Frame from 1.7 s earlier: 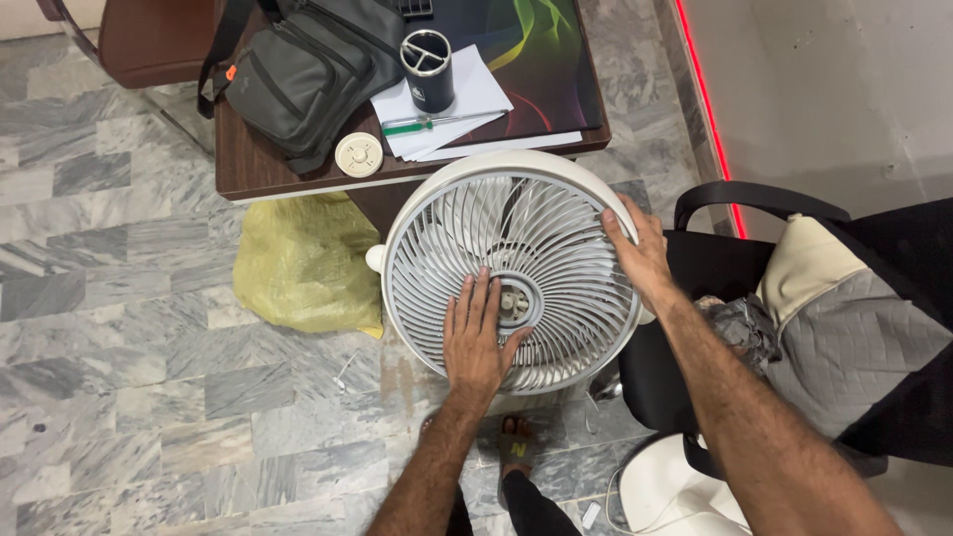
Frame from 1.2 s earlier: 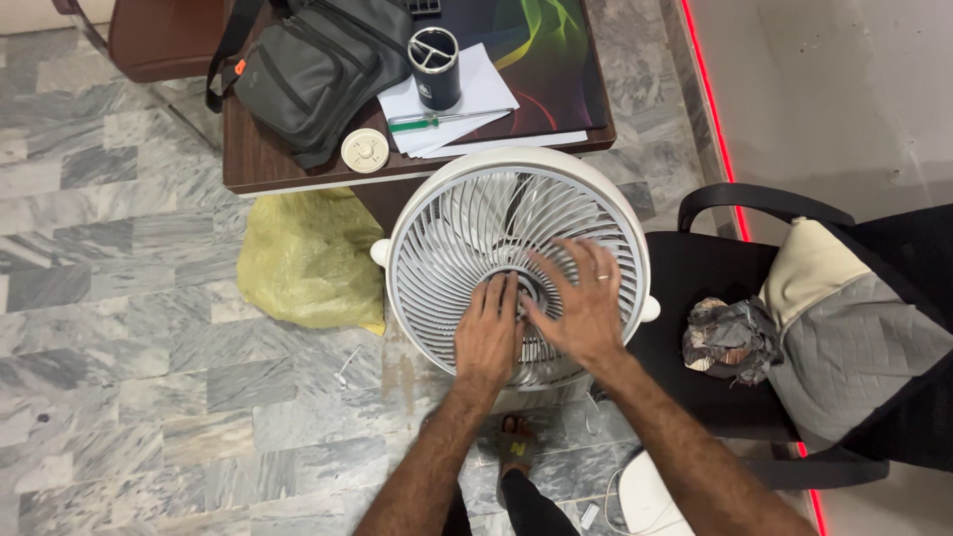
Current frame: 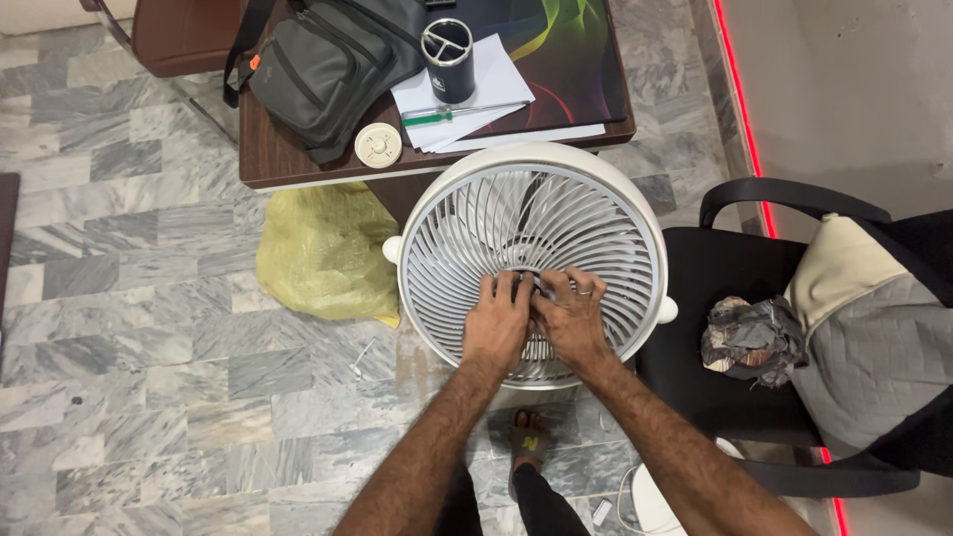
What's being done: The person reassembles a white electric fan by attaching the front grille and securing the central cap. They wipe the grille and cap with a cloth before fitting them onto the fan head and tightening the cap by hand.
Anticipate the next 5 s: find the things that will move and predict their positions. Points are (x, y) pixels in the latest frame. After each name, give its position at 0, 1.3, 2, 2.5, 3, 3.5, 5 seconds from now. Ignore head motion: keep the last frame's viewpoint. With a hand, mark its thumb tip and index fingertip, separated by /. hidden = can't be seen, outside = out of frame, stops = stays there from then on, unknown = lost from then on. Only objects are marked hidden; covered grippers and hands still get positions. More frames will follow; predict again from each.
cream slotted disc with center hole: (378, 144) (378, 144) (378, 144) (378, 144) (378, 144) (388, 133) (373, 125)
left hand: (525, 325)/(527, 273) (528, 328)/(521, 273) (515, 318)/(512, 276) (467, 298)/(458, 266) (375, 156)/(360, 138) (394, 152)/(371, 136) (377, 137)/(347, 104)
right hand: (529, 316)/(531, 299) (528, 310)/(528, 296) (537, 313)/(542, 277) (602, 312)/(542, 286) (542, 314)/(508, 296) (536, 317)/(510, 304) (386, 104)/(402, 115)

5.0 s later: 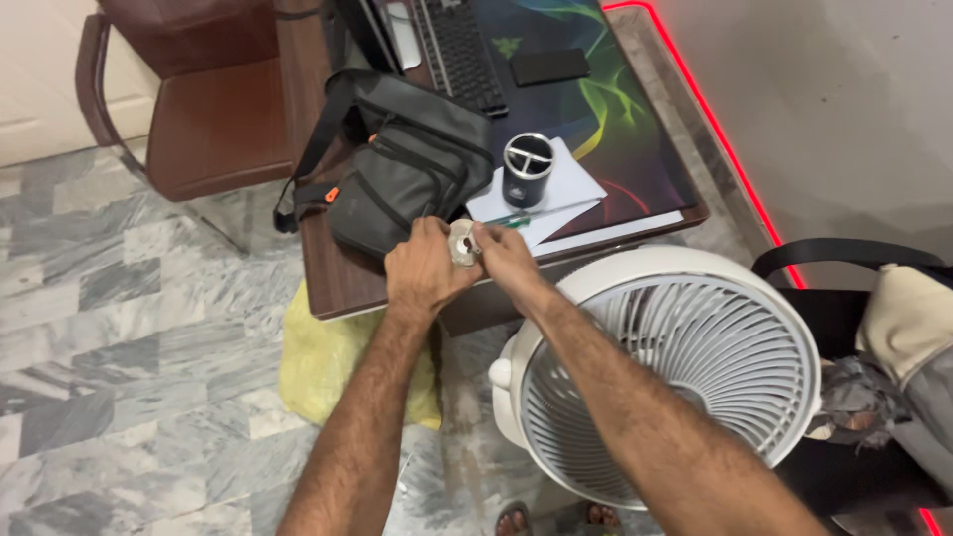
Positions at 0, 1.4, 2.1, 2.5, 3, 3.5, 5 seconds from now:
cream slotted disc with center hole: (465, 243) (940, 455) outside outside outside outside (903, 488)
gray patterned cloth: (855, 402) (855, 402) (911, 353) (870, 397) outside (949, 531) outside
left hand: (478, 256)/(442, 228) (877, 489)/(932, 466) outside outside outside outside (930, 513)/(882, 455)
right hand: (476, 221)/(480, 224) (881, 450)/(918, 406) (844, 402)/(857, 372) outside/(929, 408) outside outside outside/(926, 461)

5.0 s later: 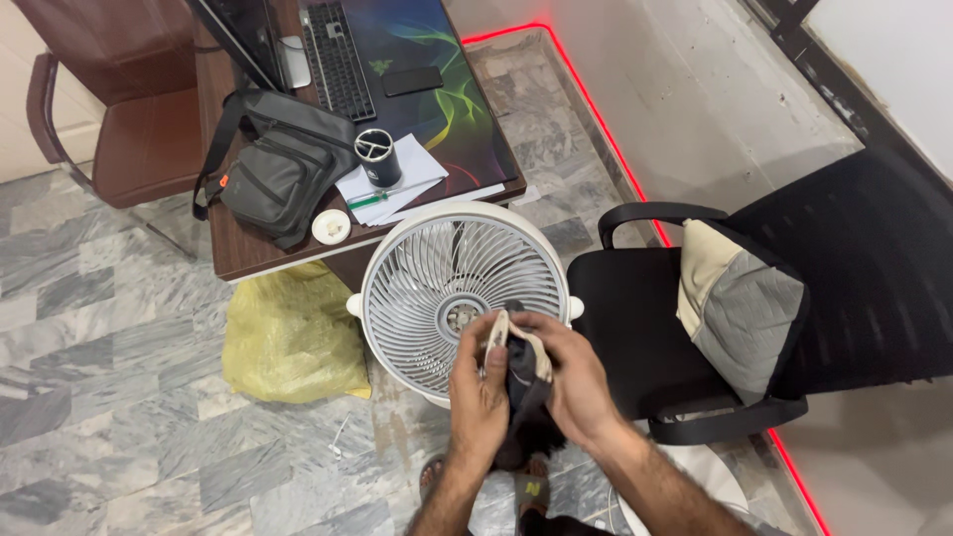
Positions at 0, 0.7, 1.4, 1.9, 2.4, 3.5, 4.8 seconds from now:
cream slotted disc with center hole: (499, 335) (490, 313) (523, 319) (548, 323) (546, 308) hidden (613, 391)
gray patterned cloth: (527, 387) (487, 391) (513, 310) (429, 356) (512, 353) (538, 354) (453, 413)
left hand: (497, 343)/(498, 318) (501, 383)/(464, 326) (509, 370)/(526, 329) (392, 316)/(377, 293) (467, 389)/(485, 363) (544, 417)/(555, 390) (387, 364)/(411, 349)
right hand: (541, 328)/(514, 316) (510, 306)/(502, 298) (557, 300)/(515, 303) (578, 290)/(545, 280) (577, 284)/(549, 272) (552, 310)/(527, 301) (611, 348)/(600, 375)

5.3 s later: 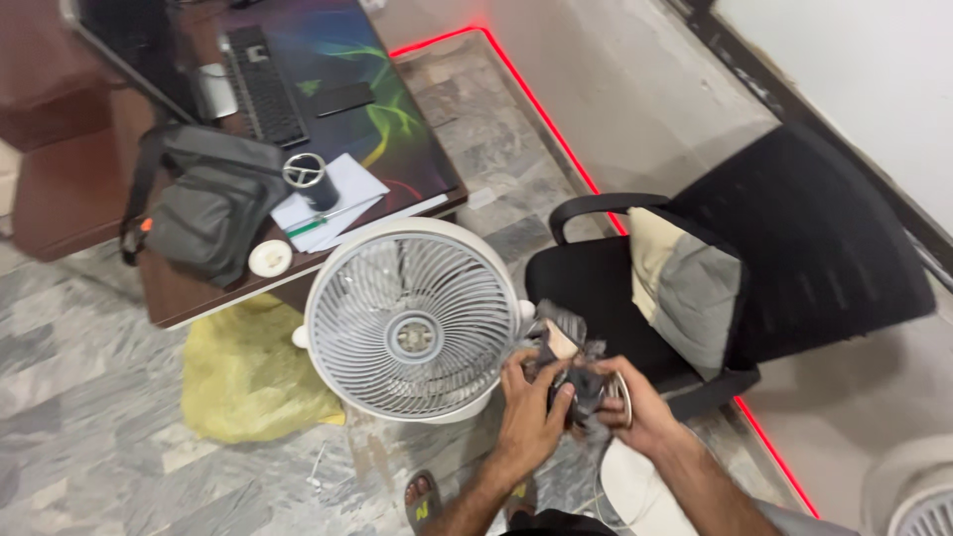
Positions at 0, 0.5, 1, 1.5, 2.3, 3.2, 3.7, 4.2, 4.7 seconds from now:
cream slotted disc with center hole: (621, 399) (632, 349) (539, 391) (458, 389) (439, 379) (456, 367) (446, 394) (372, 385) (305, 372)
gray patterned cloth: (570, 372) (603, 310) (622, 332) stops
left hand: (565, 388)/(555, 355) (568, 411)/(556, 376) (557, 436)/(523, 365) (462, 440)/(420, 349) (460, 440)/(440, 375) (444, 446)/(420, 393) (460, 426)/(394, 369) (395, 398)/(336, 370) (311, 371)/(305, 373)
right hand: (606, 362)/(595, 369) (636, 326)/(595, 306) (549, 366)/(473, 325) (502, 362)/(439, 372) (482, 357)/(421, 378) (495, 346)/(418, 367) (482, 370)/(422, 389) (440, 357)/(459, 318) (503, 258)/(501, 242)

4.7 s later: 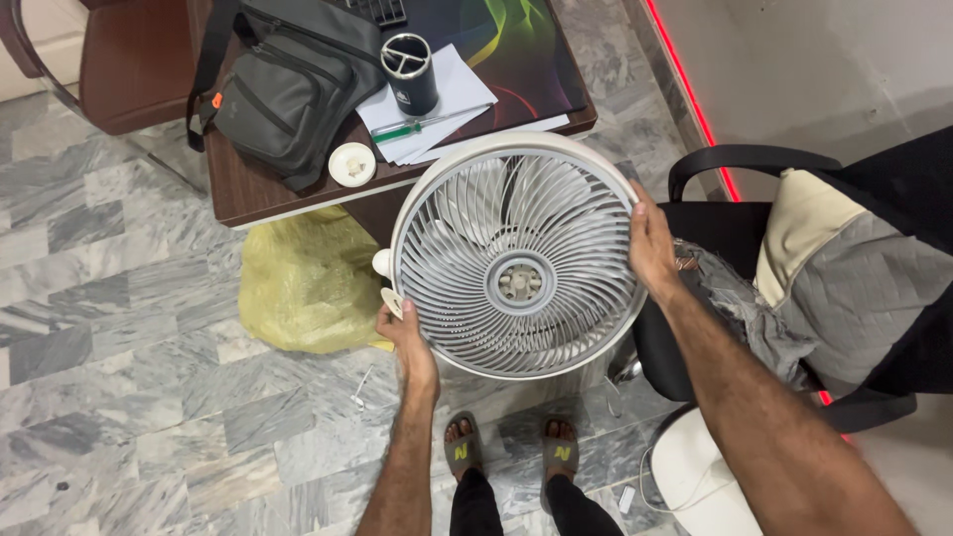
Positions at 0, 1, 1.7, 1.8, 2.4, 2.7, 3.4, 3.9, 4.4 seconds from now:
cream slotted disc with center hole: (393, 304) (539, 324) (551, 345) (545, 336) (527, 266) stops
left hand: (404, 304)/(390, 304) (556, 343)/(508, 265) (567, 365)/(524, 285) (559, 356)/(516, 287) (538, 295)/(514, 242) stops
right hand: (639, 205)/(633, 185) (637, 198)/(627, 183) (640, 197)/(631, 179) (639, 197)/(632, 180) (640, 195)/(641, 174) (640, 194)/(640, 174) (637, 193)/(642, 172) (541, 271)/(541, 246) (539, 268)/(540, 251)

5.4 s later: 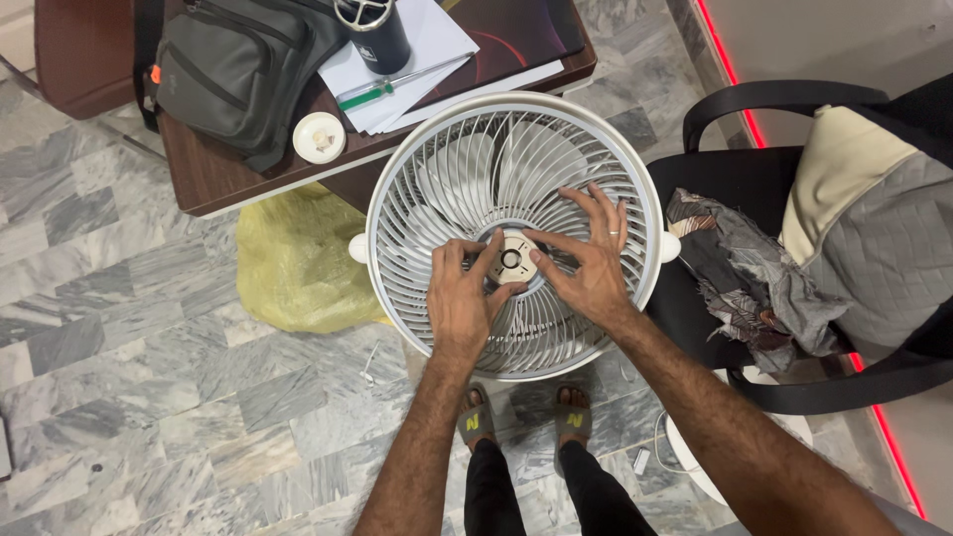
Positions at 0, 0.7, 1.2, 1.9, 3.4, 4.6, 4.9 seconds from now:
left hand: (524, 293)/(500, 232) (523, 294)/(498, 233) (520, 293)/(497, 234) (513, 297)/(498, 234) (459, 272)/(435, 242) (330, 149)/(330, 143) (324, 124)/(321, 115)
right hand: (528, 259)/(529, 241) (528, 262)/(528, 240) (518, 288)/(522, 244) (518, 290)/(520, 244) (515, 301)/(518, 252) (523, 309)/(525, 258) (522, 310)/(526, 257)

